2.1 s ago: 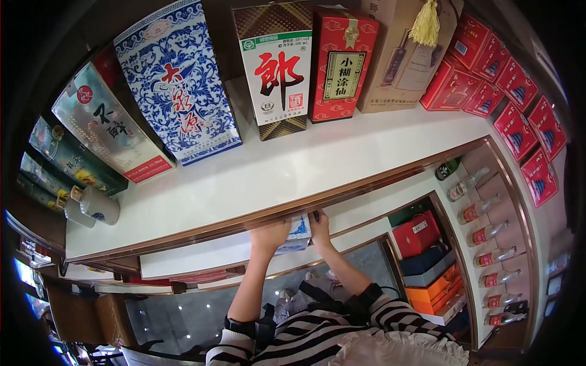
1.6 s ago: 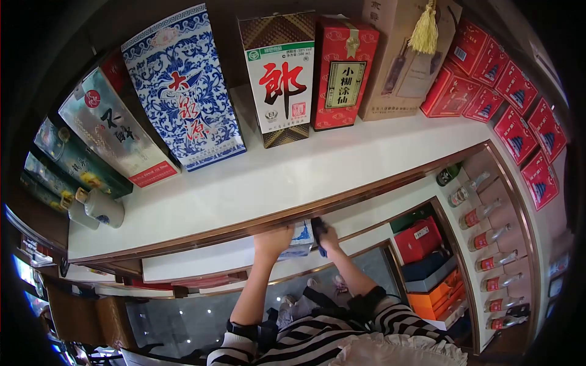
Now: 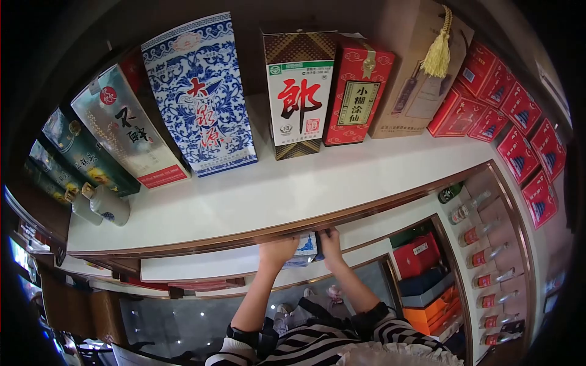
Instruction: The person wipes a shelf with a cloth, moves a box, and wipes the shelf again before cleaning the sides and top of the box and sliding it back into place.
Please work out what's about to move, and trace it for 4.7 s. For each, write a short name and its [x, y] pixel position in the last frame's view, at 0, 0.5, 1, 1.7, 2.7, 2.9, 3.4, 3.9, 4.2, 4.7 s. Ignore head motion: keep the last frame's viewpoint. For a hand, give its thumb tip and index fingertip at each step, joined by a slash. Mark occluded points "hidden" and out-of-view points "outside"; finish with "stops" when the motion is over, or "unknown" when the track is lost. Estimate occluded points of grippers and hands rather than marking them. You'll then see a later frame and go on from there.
light blue and white patterned liquor box: [301, 249] [299, 250] [300, 249] [301, 249] [301, 249] [302, 249] [299, 249] [298, 249] [312, 241] [314, 242]
blue cleaning cloth: [320, 245] [320, 254] [317, 251] [315, 260] [321, 257] [321, 242] [314, 266] [325, 245] [325, 246] [334, 243]
left hand: [297, 230]/[290, 223] [297, 232]/[289, 226] [297, 232]/[291, 227] [298, 234]/[290, 227] [297, 233]/[289, 224] [297, 232]/[288, 221] [299, 232]/[292, 220] [301, 234]/[299, 217] [325, 241]/[313, 223] [313, 251]/[303, 224]
right hand: [319, 225]/[316, 222] [315, 246]/[315, 244] [313, 238]/[311, 236] [312, 244]/[312, 240] [316, 246]/[316, 242] [320, 223]/[321, 219] [312, 251]/[312, 247] [325, 243]/[328, 237] [325, 241]/[326, 235] [334, 235]/[333, 232]

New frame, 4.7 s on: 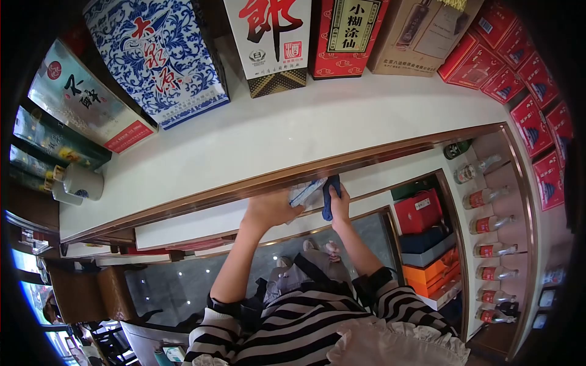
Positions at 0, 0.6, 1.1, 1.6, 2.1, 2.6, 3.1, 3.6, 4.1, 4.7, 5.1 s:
light blue and white patterned liquor box: [305, 196] [283, 203] [286, 201] [286, 202] [286, 203] [289, 200] [289, 201] [289, 200] [286, 203] stops
blue cleaning cloth: [331, 195] [334, 193] [314, 190] [314, 193] [309, 206] [308, 192] [313, 188] [313, 189] [308, 209] [308, 209] [312, 190]
left hand: [303, 207]/[291, 174] [269, 214]/[277, 185] [297, 207]/[282, 177] [297, 205]/[282, 175] [298, 204]/[282, 177] [299, 205]/[285, 175] [297, 205]/[283, 173] [298, 206]/[282, 174] [298, 206]/[282, 175] [295, 204]/[292, 184] [296, 206]/[291, 184]
right hand: [330, 186]/[330, 182] [335, 178]/[332, 175] [309, 176]/[309, 168] [318, 168]/[314, 167] [307, 201]/[308, 198] [307, 189]/[307, 182] [310, 167]/[311, 161] [313, 185]/[313, 181] [303, 203]/[305, 198] [304, 198]/[305, 191] [313, 168]/[310, 162]

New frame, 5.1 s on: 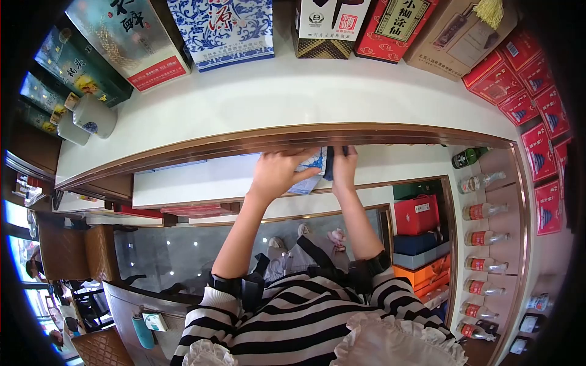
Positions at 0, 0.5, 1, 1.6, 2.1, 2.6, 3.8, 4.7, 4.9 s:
light blue and white patterned liquor box: [308, 170] [307, 171] [304, 172] [307, 171] [325, 163] [317, 164] stops
blue cleaning cloth: [331, 163] [326, 179] [315, 195] [330, 161] [353, 158] [320, 165] [333, 161] [334, 158] [325, 162]
right hand: [337, 141]/[333, 136] [324, 173]/[324, 171] [316, 175]/[318, 168] [326, 158]/[328, 150] [356, 147]/[354, 143] [321, 168]/[322, 161] [339, 138]/[339, 131] [337, 140]/[339, 132] [326, 158]/[327, 152]

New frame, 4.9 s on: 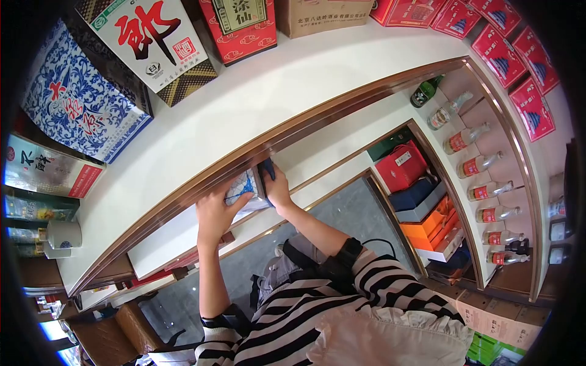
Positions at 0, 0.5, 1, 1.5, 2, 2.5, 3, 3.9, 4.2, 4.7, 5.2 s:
light blue and white patterned liquor box: [245, 192] [246, 191] [244, 194] [240, 196] [238, 197] [241, 194] [243, 193] [245, 193] [241, 194] [239, 199] [235, 201]
blue cleaning cloth: [266, 174] [268, 173] [280, 182] [274, 181] [268, 176] [282, 188] [270, 181] [278, 192] [317, 200] [278, 64] [277, 73]
left hand: [248, 198]/[238, 173] [247, 198]/[237, 174] [250, 196]/[236, 177] [249, 198]/[234, 178] [247, 197]/[234, 177] [251, 196]/[236, 177] [252, 196]/[237, 178] [252, 196]/[236, 180] [250, 197]/[236, 180] [247, 198]/[235, 175] [243, 199]/[226, 179]
right hand: [265, 170]/[264, 163] [264, 161]/[265, 150] [276, 179]/[276, 178] [266, 177]/[264, 173] [257, 159]/[255, 153] [278, 186]/[278, 183] [266, 178]/[265, 171] [277, 192]/[276, 190] [316, 206]/[306, 195] [284, 76]/[262, 33] [286, 178]/[263, 121]

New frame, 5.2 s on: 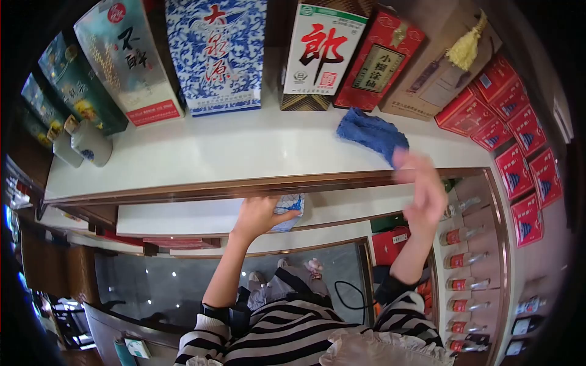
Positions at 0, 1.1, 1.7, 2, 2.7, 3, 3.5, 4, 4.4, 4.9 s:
light blue and white patterned liquor box: [287, 211] [273, 201] [276, 202] [271, 199] [263, 195] [264, 199] [274, 193] [270, 193] [269, 188] [269, 181]
left hand: [296, 212]/[287, 191] [290, 237]/[260, 220] [298, 232]/[262, 214] [295, 226]/[258, 208] [268, 212]/[242, 185] [265, 216]/[251, 187] [273, 207]/[257, 179] [276, 214]/[260, 208] [288, 209]/[267, 195] [284, 195]/[272, 181]
right hand: [396, 204]/[395, 169] [306, 171]/[310, 160] [315, 167]/[319, 157] [311, 180]/[317, 165] [290, 204]/[293, 175] [285, 204]/[291, 188] [294, 194]/[301, 176] [284, 187]/[290, 172] [290, 174]/[293, 165] [301, 159]/[307, 148]

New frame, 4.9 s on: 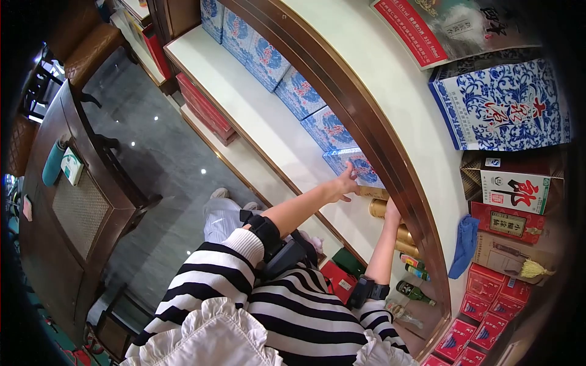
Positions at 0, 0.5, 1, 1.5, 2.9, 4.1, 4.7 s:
light blue and white patterned liquor box: [354, 167] [353, 165] [352, 165] [352, 166] [364, 183] hidden hidden
left hand: [358, 193]/[357, 170] [360, 191]/[353, 162] [360, 188]/[355, 158] [350, 181]/[348, 161] [315, 127]/[313, 96] [361, 154]/[354, 133] [360, 171]/[342, 125]
right hand: [393, 183]/[403, 180] [394, 184]/[402, 182] [395, 183]/[401, 181] [396, 185]/[401, 183] [378, 156]/[381, 155] [345, 174]/[363, 158] [346, 192]/[366, 177]

